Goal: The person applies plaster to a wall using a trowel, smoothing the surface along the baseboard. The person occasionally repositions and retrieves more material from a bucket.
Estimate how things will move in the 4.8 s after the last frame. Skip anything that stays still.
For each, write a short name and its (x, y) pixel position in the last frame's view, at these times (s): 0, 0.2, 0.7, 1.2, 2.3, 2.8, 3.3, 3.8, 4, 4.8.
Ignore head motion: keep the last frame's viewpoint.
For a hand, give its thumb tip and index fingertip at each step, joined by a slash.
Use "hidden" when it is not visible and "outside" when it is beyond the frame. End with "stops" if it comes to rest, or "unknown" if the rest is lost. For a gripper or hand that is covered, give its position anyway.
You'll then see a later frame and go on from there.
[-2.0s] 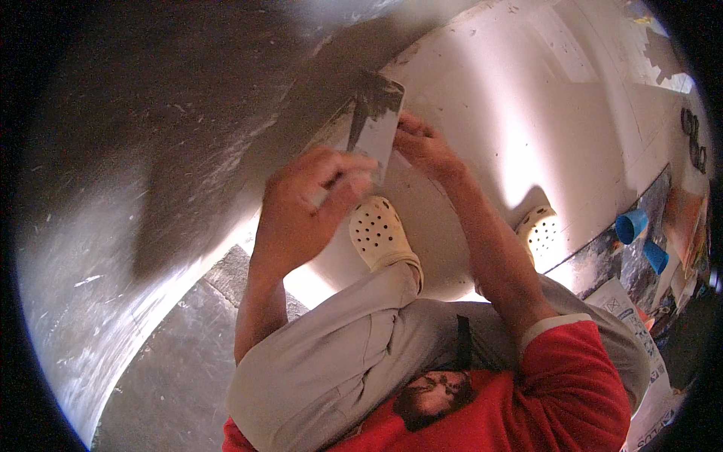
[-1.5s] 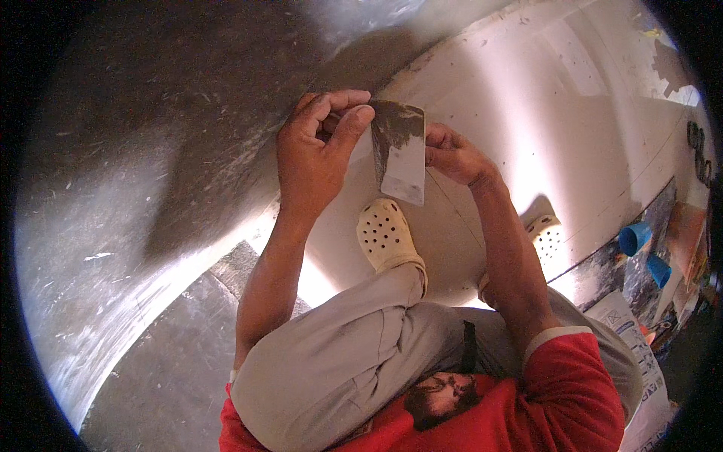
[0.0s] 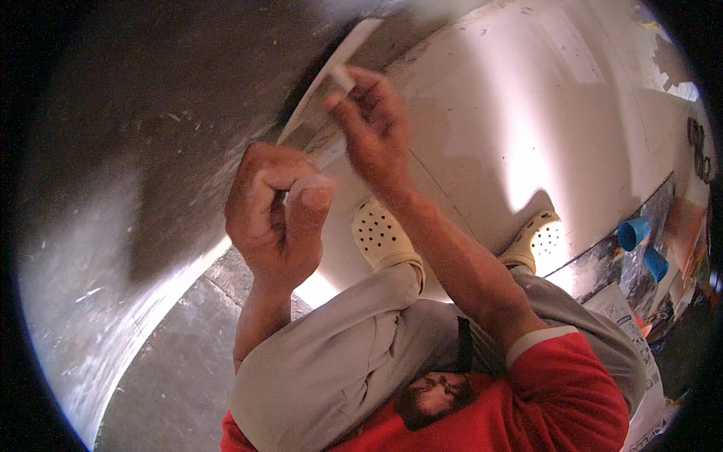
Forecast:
rectangular plastering trowel: (330, 75) (383, 76) (390, 48) (381, 91) (411, 72) (389, 63) (455, 24) (404, 68) (405, 62) (403, 86)
left hand: (325, 181)/(313, 187) (304, 197)/(297, 198) (291, 201)/(283, 199) (273, 199)/(274, 200) (326, 185)/(315, 182) (321, 179)/(312, 180) (360, 154)/(344, 157) (352, 175)/(338, 176) (348, 175)/(336, 176) (352, 187)/(336, 195)
right hand: (331, 100)/(347, 74) (389, 81)/(398, 60) (392, 70)/(396, 48) (390, 102)/(396, 88) (417, 78)/(417, 68) (398, 64)/(396, 62) (484, 34)/(475, 30) (410, 75)/(416, 63) (416, 71)/(418, 54) (411, 99)/(415, 84)

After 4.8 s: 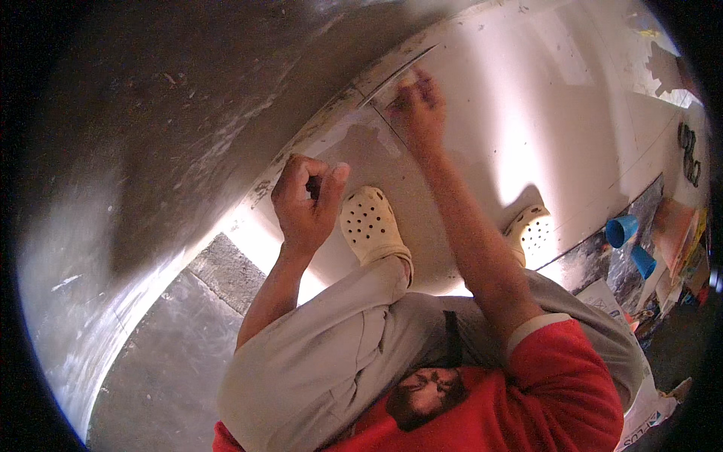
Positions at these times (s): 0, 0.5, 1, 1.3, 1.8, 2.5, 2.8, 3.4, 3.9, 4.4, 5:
rectangular plastering trowel: (396, 75) (372, 62) (422, 59) (436, 26) (408, 68) (399, 91) (627, 41) (603, 16) hidden hidden hidden
left hand: (343, 171)/(326, 179) (344, 170)/(324, 178) (343, 166)/(327, 170) (340, 171)/(326, 174) (335, 185)/(321, 188) (332, 193)/(318, 197) (331, 200)/(322, 203) (432, 111)/(427, 101) (483, 68)/(492, 51) (549, 52)/(549, 41) (552, 67)/(544, 58)
right hand: (404, 87)/(409, 73) (380, 71)/(384, 55) (436, 67)/(441, 55) (439, 34)/(444, 21) (413, 72)/(416, 58) (406, 96)/(405, 81) (624, 58)/(628, 41) (607, 22)/(601, 16) unknown

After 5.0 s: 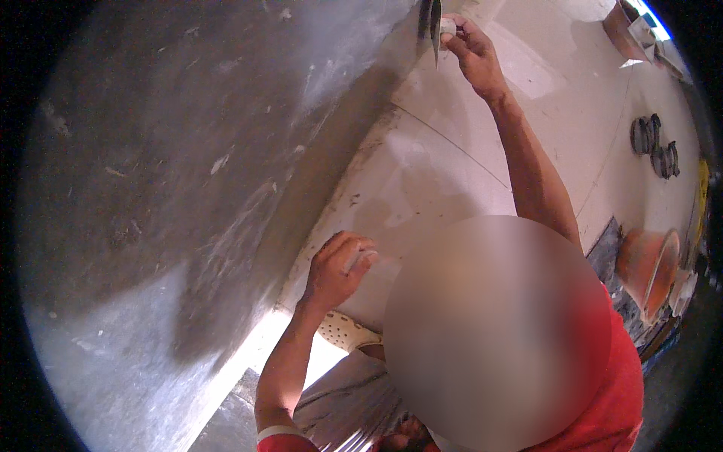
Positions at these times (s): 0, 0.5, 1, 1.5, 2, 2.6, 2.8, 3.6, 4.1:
rectangular plastering trowel: (437, 27) (336, 182) (437, 38) (389, 92) (433, 81) (411, 89) (402, 83) (454, 39) (432, 45)
left hand: (372, 257)/(367, 248) (373, 257)/(370, 246) (373, 266)/(369, 255) (374, 268)/(370, 258) (371, 263)/(366, 251) (387, 252)/(377, 226) (389, 252)/(378, 228) (388, 246)/(377, 224) (388, 244)/(380, 224)
right hand: (442, 41)/(440, 27) (367, 175)/(354, 159) (442, 51)/(438, 37) (396, 111)/(393, 94) (434, 93)/(427, 81) (419, 90)/(412, 88) (408, 84)/(405, 84) (463, 41)/(458, 29) (443, 49)/(440, 37)

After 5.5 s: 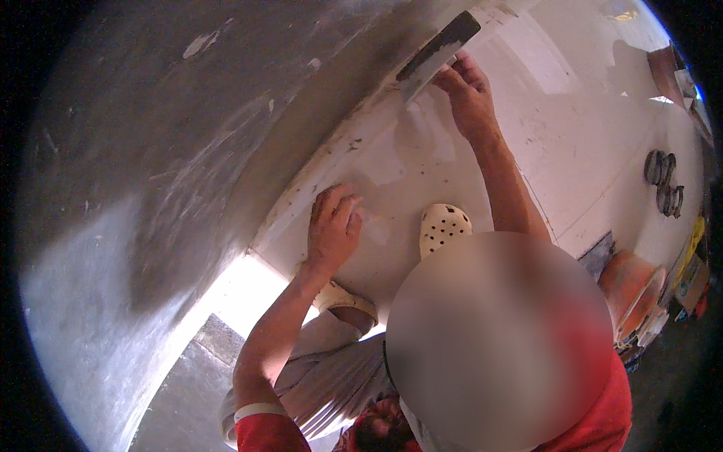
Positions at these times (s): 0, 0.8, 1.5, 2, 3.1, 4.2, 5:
rectangular plastering trowel: (437, 55) (523, 51) (576, 3) outside outside (499, 1) outside
left hand: (357, 215)/(356, 200) (320, 269)/(322, 241) (392, 174)/(397, 155) (429, 144)/(429, 127) (462, 111)/(446, 95) (460, 128)/(444, 113) (449, 129)/(433, 117)
right hand: (440, 67)/(437, 48) (523, 66)/(518, 51) (579, 20)/(570, 6) outside (534, 1)/outside (509, 21)/(508, 5) (558, 2)/outside

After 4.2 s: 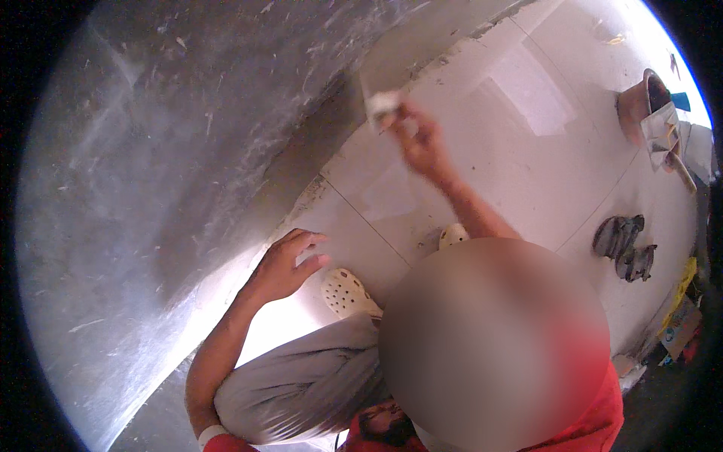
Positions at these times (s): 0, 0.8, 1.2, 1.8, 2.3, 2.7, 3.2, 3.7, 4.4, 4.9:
rectangular plastering trowel: (374, 104) (458, 50) (456, 38) (324, 167) (485, 28) (475, 26) (393, 87) (365, 145) (506, 22) (487, 20)
left hand: (325, 260)/(323, 241) (322, 258)/(320, 242) (323, 259)/(320, 243) (323, 259)/(319, 242) (317, 263)/(314, 247) (315, 261)/(312, 246) (312, 263)/(309, 247) stops
right hand: (387, 124)/(385, 104) (461, 61)/(457, 50) (457, 51)/(461, 39) (355, 161)/(352, 147) (487, 39)/(485, 29) (477, 36)/(478, 26) (403, 102)/(404, 84) (374, 155)/(374, 139) (509, 29)/(505, 19) (491, 22)/(491, 14)

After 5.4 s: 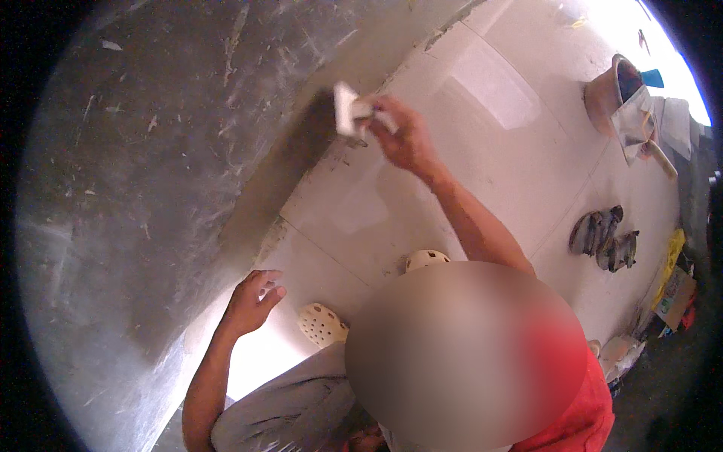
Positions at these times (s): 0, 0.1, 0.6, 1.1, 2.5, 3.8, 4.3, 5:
rectangular plastering trowel: (348, 110) (404, 64) (431, 17) (423, 54) (430, 56) (355, 144) (417, 87) (357, 111)
left hand: (282, 293)/(278, 278) (280, 294)/(276, 279) (280, 296)/(277, 282) (278, 293)/(273, 279) (272, 298)/(269, 286) (307, 312)/(305, 293) (315, 293)/(313, 273) (300, 280)/(297, 264)
right hand: (373, 116)/(372, 99) (405, 79)/(407, 64) (432, 30)/(435, 20) (422, 68)/(423, 57) (428, 73)/(427, 63) (358, 177)/(357, 158) (426, 94)/(420, 75) (356, 121)/(361, 102)

